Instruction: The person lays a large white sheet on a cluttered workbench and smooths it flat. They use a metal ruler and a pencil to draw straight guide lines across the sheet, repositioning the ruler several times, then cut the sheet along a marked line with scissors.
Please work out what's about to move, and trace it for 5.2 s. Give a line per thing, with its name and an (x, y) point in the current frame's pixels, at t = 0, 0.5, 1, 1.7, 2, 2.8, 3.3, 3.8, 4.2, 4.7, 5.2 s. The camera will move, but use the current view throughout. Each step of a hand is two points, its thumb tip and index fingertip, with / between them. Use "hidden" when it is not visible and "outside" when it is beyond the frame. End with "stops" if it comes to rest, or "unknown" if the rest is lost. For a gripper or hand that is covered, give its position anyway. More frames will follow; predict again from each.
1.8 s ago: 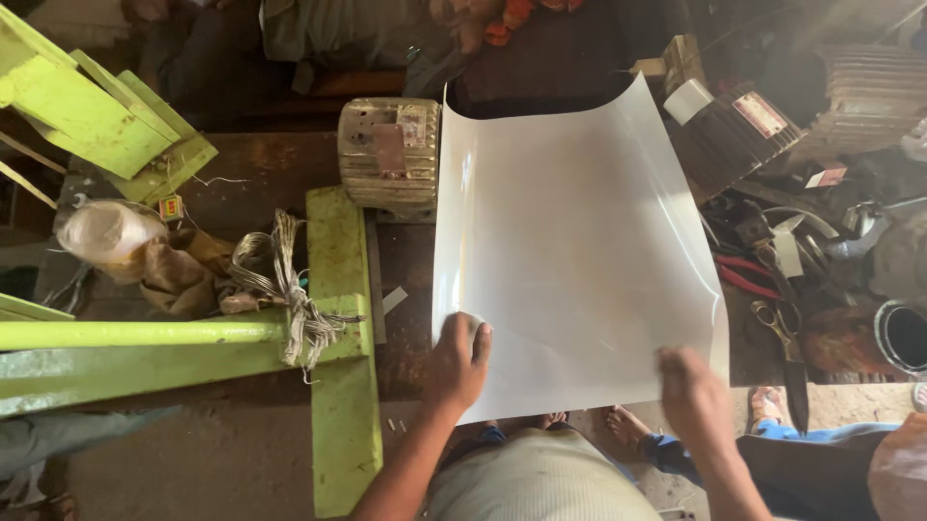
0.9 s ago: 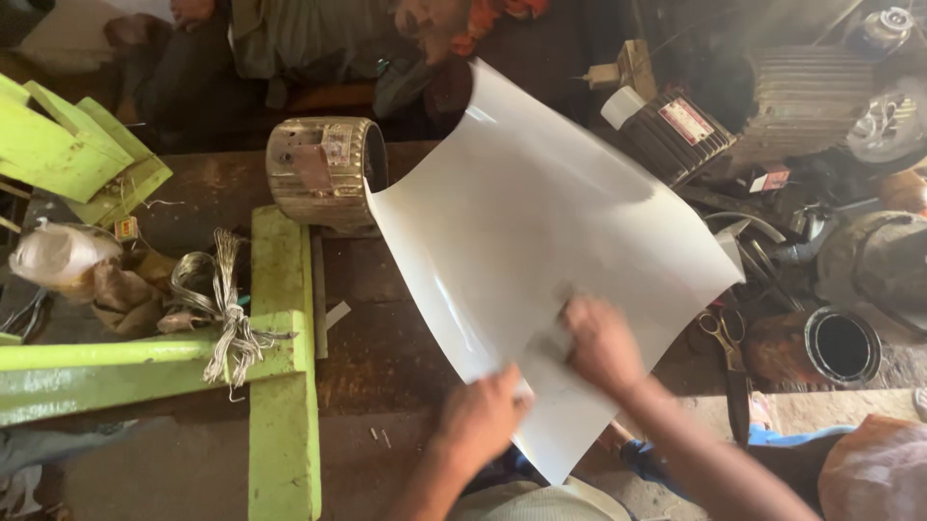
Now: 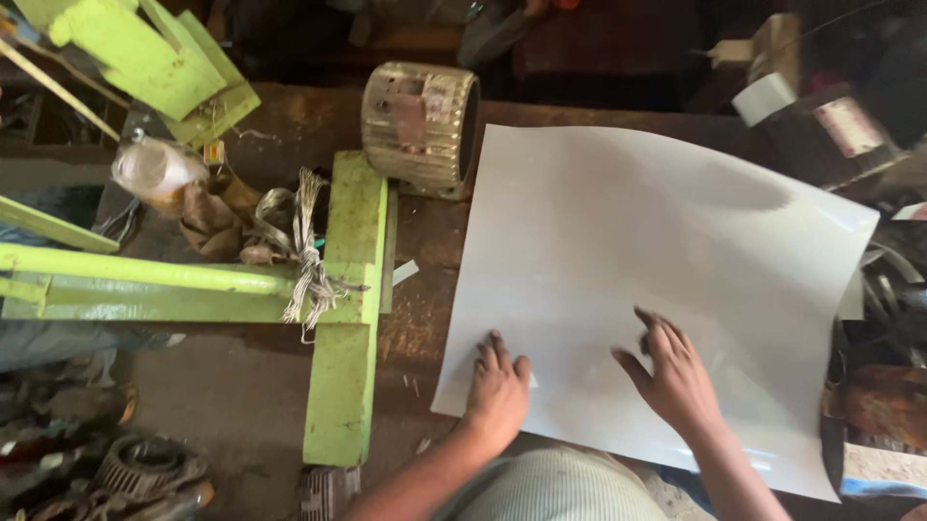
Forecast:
large white sheet: (645, 297) (619, 298) (646, 315) (632, 297) stops
small white template strip: (532, 381) (503, 325) (526, 257) (505, 218) (507, 203) (499, 185) (501, 188) (501, 188) (500, 188) (503, 178) (502, 279)
short pencil: hidden hidden hidden hidden hidden hidden hidden (534, 188) (520, 187) (541, 326) (550, 284)
left hand: (516, 378)/(505, 362) (522, 337)/(494, 308) (515, 264)/(522, 249) (522, 251)/(518, 225) (518, 230)/(509, 197) (519, 215)/(501, 182) (520, 219)/(501, 185) (524, 221)/(513, 178) (523, 219)/(511, 174) (520, 208)/(513, 169) (511, 321)/(501, 283)
right hand: (617, 353)/(642, 313) (535, 328)/(555, 317) (567, 365)/(591, 362) (581, 379)/(605, 374) (573, 368)/(595, 366) (573, 369)/(596, 370) (589, 309)/(588, 311) (535, 190)/(530, 177) (524, 188)/(516, 178) (544, 324)/(537, 314) (549, 287)/(550, 277)

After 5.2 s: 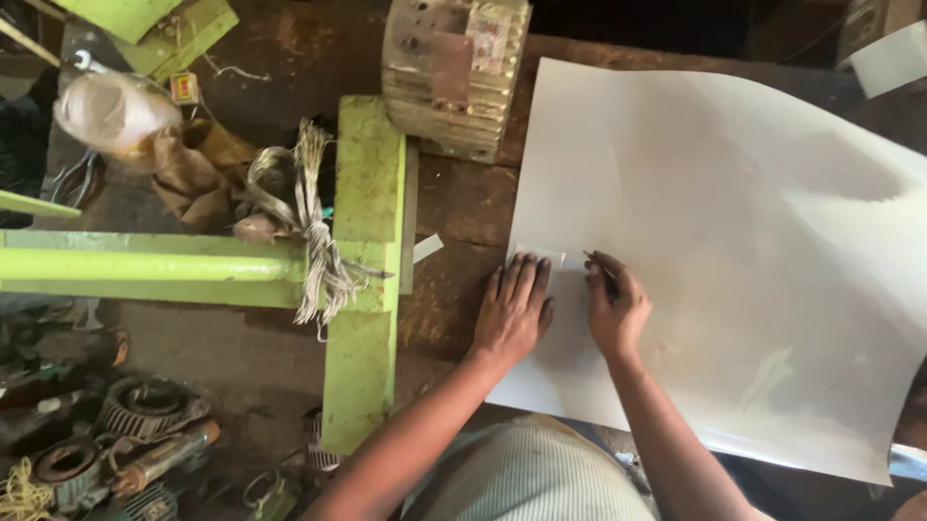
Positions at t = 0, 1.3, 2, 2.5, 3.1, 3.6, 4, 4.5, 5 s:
small white template strip: (542, 256) (543, 212) (544, 209) (550, 199) (515, 328) (516, 325) (515, 325) (515, 325) (505, 325)
short pencil: (597, 265) (592, 264) (571, 216) (583, 302) (583, 293) (581, 294) (573, 302) (539, 330) (554, 358)
left hand: (550, 303)/(542, 262) (561, 264)/(544, 213) (556, 262)/(555, 207) (557, 246)/(563, 202) (518, 377)/(518, 335) (520, 377)/(519, 331) (523, 379)/(519, 328) (526, 385)/(526, 325) (514, 371)/(510, 320)
right hand: (596, 269)/(598, 257) (592, 267)/(593, 256) (574, 220)/(571, 211) (580, 303)/(582, 291) (583, 297)/(583, 285) (582, 296)/(580, 285) (574, 306)/(574, 294) (546, 345)/(543, 331) (557, 363)/(553, 352)

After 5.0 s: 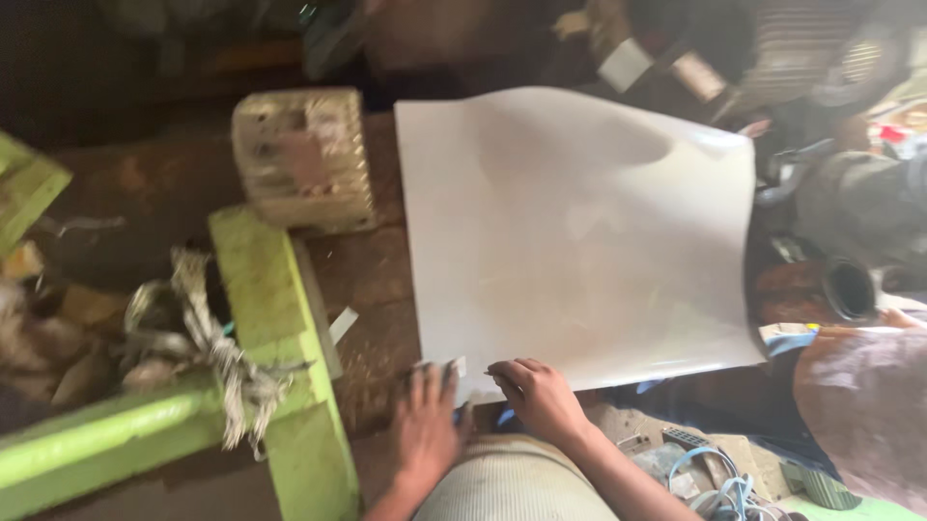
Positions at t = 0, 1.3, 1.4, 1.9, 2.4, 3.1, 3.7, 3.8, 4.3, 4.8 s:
small white template strip: (446, 368) (419, 350) stops
short pencil: (498, 376) (773, 160) (740, 185) hidden hidden (685, 275) (642, 396) (647, 414) outside outside
red pencil sharpener: hidden hidden hidden (671, 28) (671, 90) (670, 243) (600, 391) (613, 423) outside outside
left hand: (470, 406)/(448, 361) (489, 386)/(471, 348) (513, 340)/(496, 320) (646, 21)/(664, 8) (645, 49)/(649, 37) (679, 268)/(691, 219) (596, 428)/(612, 369) (607, 463)/(625, 398) outside/(708, 513) outside/(708, 519)
right hand: (503, 380)/(495, 371) (738, 164)/(771, 166) (709, 192)/(736, 182) (609, 353)/(618, 350) (626, 375)/(627, 370) (704, 294)/(709, 275) (651, 423)/(669, 396) (659, 428)/(665, 409) outside outside

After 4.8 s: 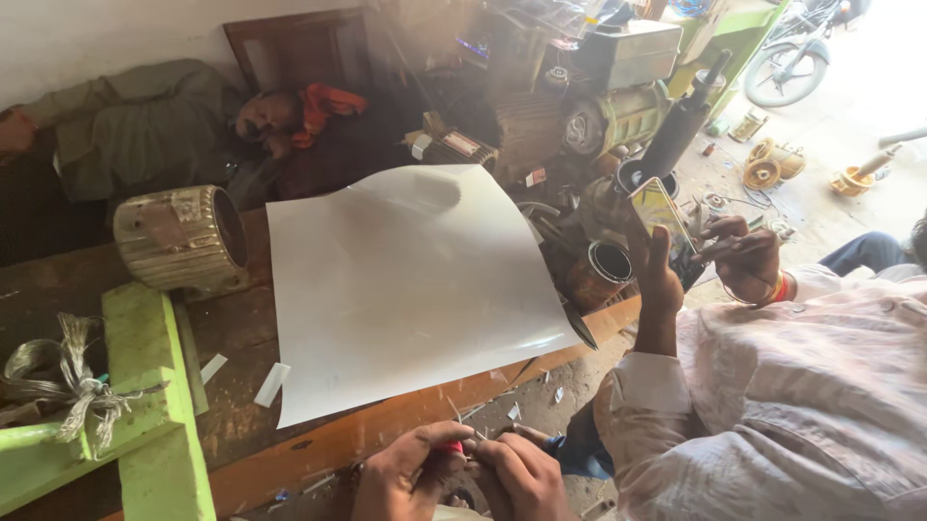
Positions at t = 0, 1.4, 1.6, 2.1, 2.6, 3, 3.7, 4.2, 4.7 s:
short pencil: (472, 462) (458, 458) (451, 450) (443, 448) (414, 422) (372, 404) (345, 405) (374, 387) (363, 375)
red pencil sharpener: (453, 449) (438, 435) (435, 435) (429, 435) (394, 402) (354, 387) (357, 389) (310, 383) (385, 384)
left hand: (451, 458)/(459, 434) (443, 440)/(443, 426) (439, 437)/(440, 424) (432, 436)/(431, 422) (392, 410)/(392, 399) (329, 380)/(332, 368) (302, 379)/(308, 366) (261, 360)/(271, 356) (347, 365)/(364, 348)
right hand: (473, 465)/(480, 448) (466, 475)/(476, 464) (459, 448)/(462, 463) (451, 453)/(456, 473) (422, 434)/(432, 431) (381, 404)/(376, 422) (356, 396)/(355, 427) (388, 382)/(385, 416) (371, 376)/(365, 384)

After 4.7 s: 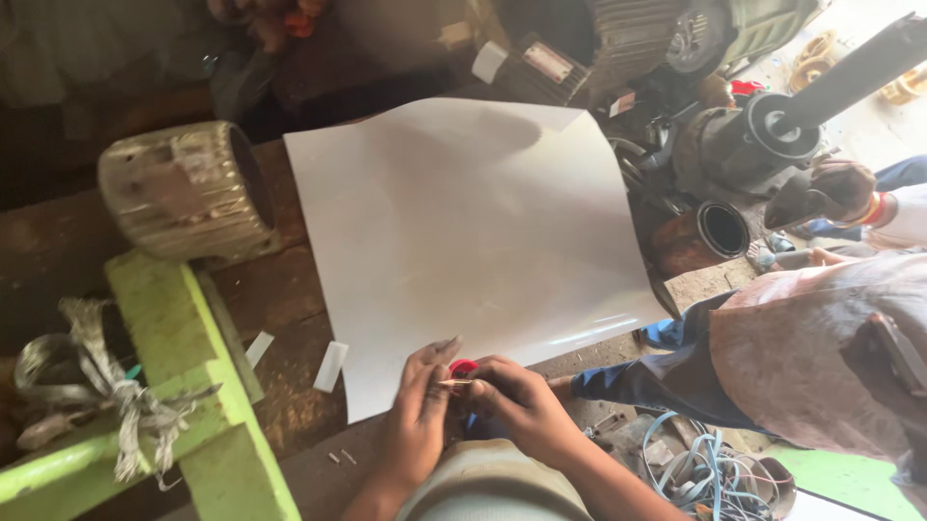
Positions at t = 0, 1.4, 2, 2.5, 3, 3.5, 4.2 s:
large white sheet: (471, 246) (484, 238) (429, 278) (431, 264) (437, 264) (431, 261) (444, 226)
small white template strip: (330, 366) (319, 350) (315, 356) (321, 357) (326, 360) (327, 357) (338, 370)
short pencil: (461, 382) (574, 197) (406, 330) (448, 285) (446, 278) (453, 269) (374, 374)
red pencil sharpener: (463, 369) hidden (650, 114) (650, 114) (650, 114) (650, 114) hidden
left hand: (445, 375)/(457, 349) (326, 365)/(301, 357) (318, 370)/(297, 367) (324, 375)/(304, 368) (326, 376)/(308, 366) (329, 375)/(311, 367) (331, 371)/(325, 364)
right hand: (473, 387)/(461, 390) (592, 213)/(592, 206) (423, 347)/(423, 337) (460, 296)/(462, 284) (457, 287)/(460, 277) (467, 276)/(465, 268) (385, 373)/(380, 363)

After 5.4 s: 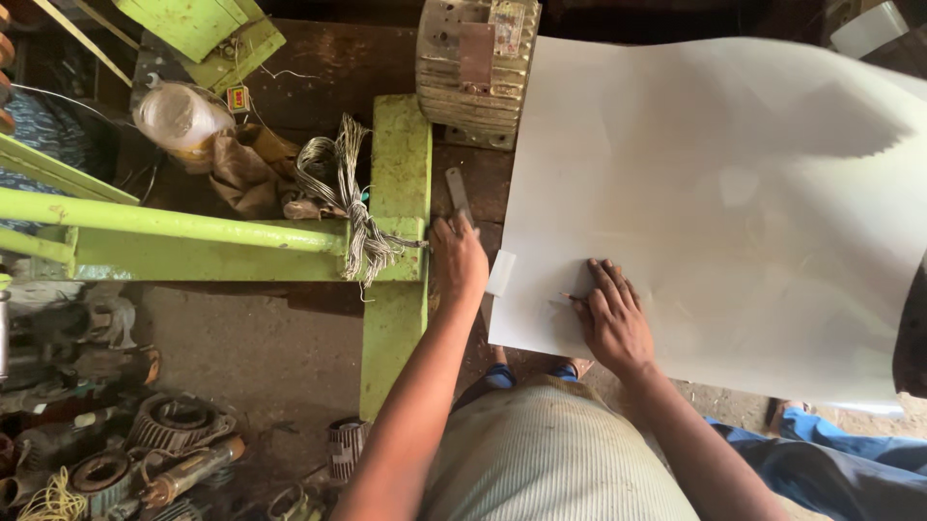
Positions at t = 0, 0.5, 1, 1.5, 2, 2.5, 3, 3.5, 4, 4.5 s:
short pencil: (575, 300) (578, 297) (574, 292) (570, 295) (568, 296) (565, 297) (567, 296) (582, 294) (572, 296) (551, 292)
metal ruler: (465, 217) (492, 234) (542, 249) stops
left hand: (471, 235)/(458, 213) (499, 222)/(490, 208) (540, 271)/(547, 209) (539, 280)/(540, 202) (531, 280)/(543, 195) (534, 284)/(544, 197) (533, 295)/(544, 197) stops
right hand: (578, 304)/(593, 300) (579, 302)/(595, 297) (570, 301)/(591, 292) (540, 334)/(586, 297) (542, 335)/(582, 298) (542, 340)/(582, 298) (541, 340)/(584, 295) (583, 299)/(592, 293) (571, 299)/(573, 292) (554, 303)/(553, 295)

